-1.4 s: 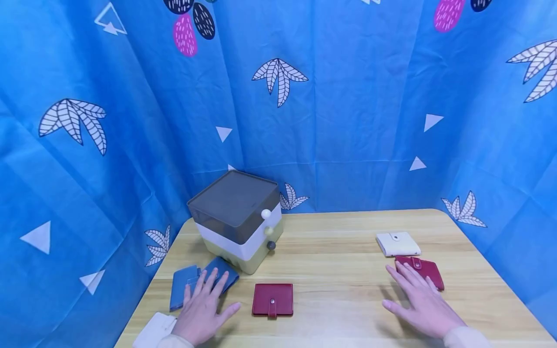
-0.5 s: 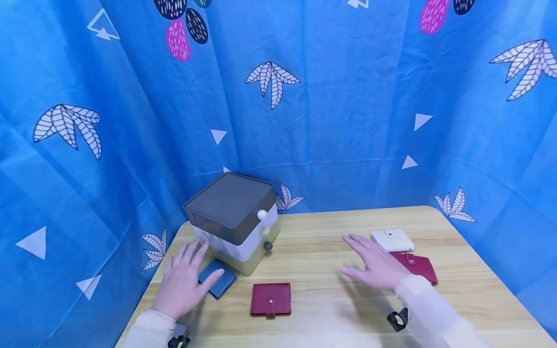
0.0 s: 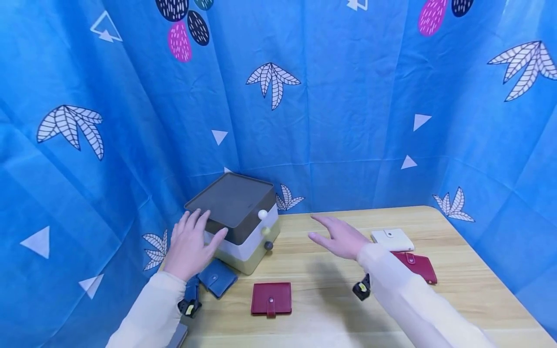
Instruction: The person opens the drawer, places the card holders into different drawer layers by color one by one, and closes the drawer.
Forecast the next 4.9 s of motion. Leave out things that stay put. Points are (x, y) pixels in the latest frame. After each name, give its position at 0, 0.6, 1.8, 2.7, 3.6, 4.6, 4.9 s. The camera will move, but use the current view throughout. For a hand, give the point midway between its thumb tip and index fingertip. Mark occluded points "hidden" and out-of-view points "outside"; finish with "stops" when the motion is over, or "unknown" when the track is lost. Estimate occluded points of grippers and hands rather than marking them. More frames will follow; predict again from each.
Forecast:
small three-tier drawer cabinet: (234, 221) (234, 221) (233, 220) (243, 224) (279, 221) (301, 222) (308, 223)
dark gray drawer with white knob: (258, 217) (258, 217) (257, 217) (266, 220) (299, 222) (314, 230) (316, 232)
left hand: (213, 223) (234, 215) (241, 211) (248, 214) (283, 215) (300, 220) (301, 220)
right hand: (306, 225) (264, 198) (251, 191) (262, 194) unknown

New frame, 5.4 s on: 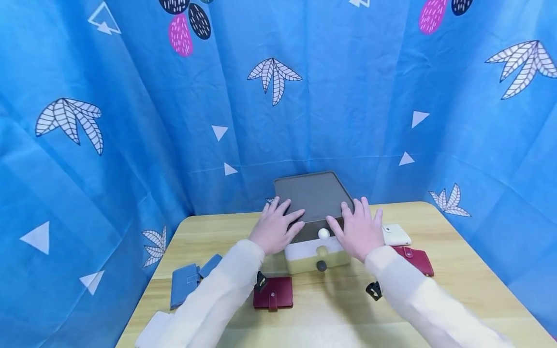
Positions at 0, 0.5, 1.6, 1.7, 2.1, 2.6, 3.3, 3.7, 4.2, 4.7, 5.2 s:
small three-tier drawer cabinet: (313, 219) (312, 219) hidden hidden (317, 206) stops
dark gray drawer with white knob: (319, 230) (320, 229) hidden hidden (321, 213) stops
right hand: (333, 211) (326, 202) unknown

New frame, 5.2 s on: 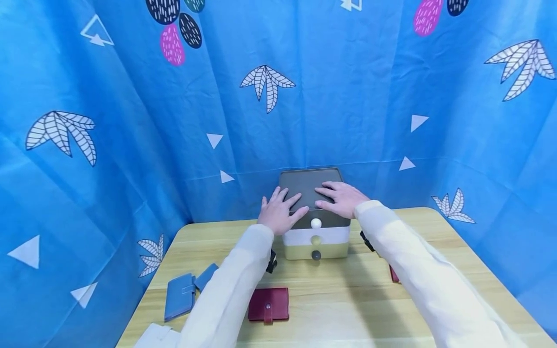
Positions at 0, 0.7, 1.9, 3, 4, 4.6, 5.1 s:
dark gray drawer with white knob: (316, 218) (316, 218) (313, 219) (314, 219) (315, 224) (316, 229) (318, 235)
left hand: (300, 201) (302, 222) (317, 223) (316, 222) (317, 231) (318, 243) (320, 255)

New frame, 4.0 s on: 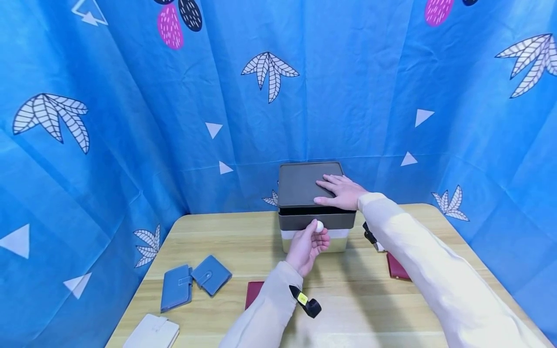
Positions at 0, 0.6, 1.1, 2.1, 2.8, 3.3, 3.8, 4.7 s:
dark gray drawer with white knob: (317, 219) (317, 224) (319, 230) (321, 238) stops
left hand: (319, 226) (320, 238) (321, 251) (324, 266) (325, 269) (326, 270) (322, 274) (275, 279)

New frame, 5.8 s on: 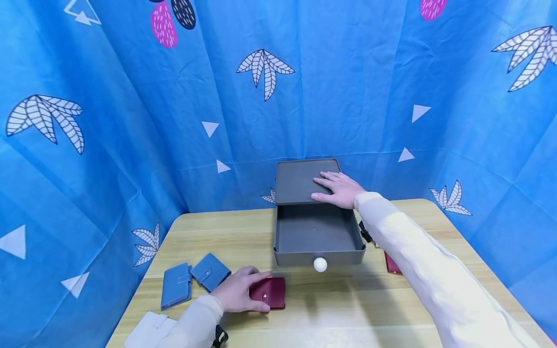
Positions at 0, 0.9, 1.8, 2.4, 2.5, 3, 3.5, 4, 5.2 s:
red card holder: (267, 292) (262, 295) (254, 295) (255, 295) (255, 295) (255, 296) (254, 295) (255, 295) (261, 298)
left hand: (267, 291) (255, 293) (242, 286) (244, 290) (244, 290) (244, 289) (246, 286) (246, 285) (253, 294)

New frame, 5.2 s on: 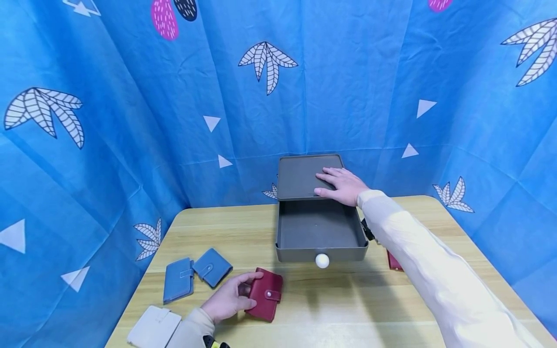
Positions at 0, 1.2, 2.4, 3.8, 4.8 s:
red card holder: (264, 295) (248, 260) (270, 220) (324, 225) (338, 229)
left hand: (256, 290) (235, 256) (255, 214) (320, 215) (331, 221)

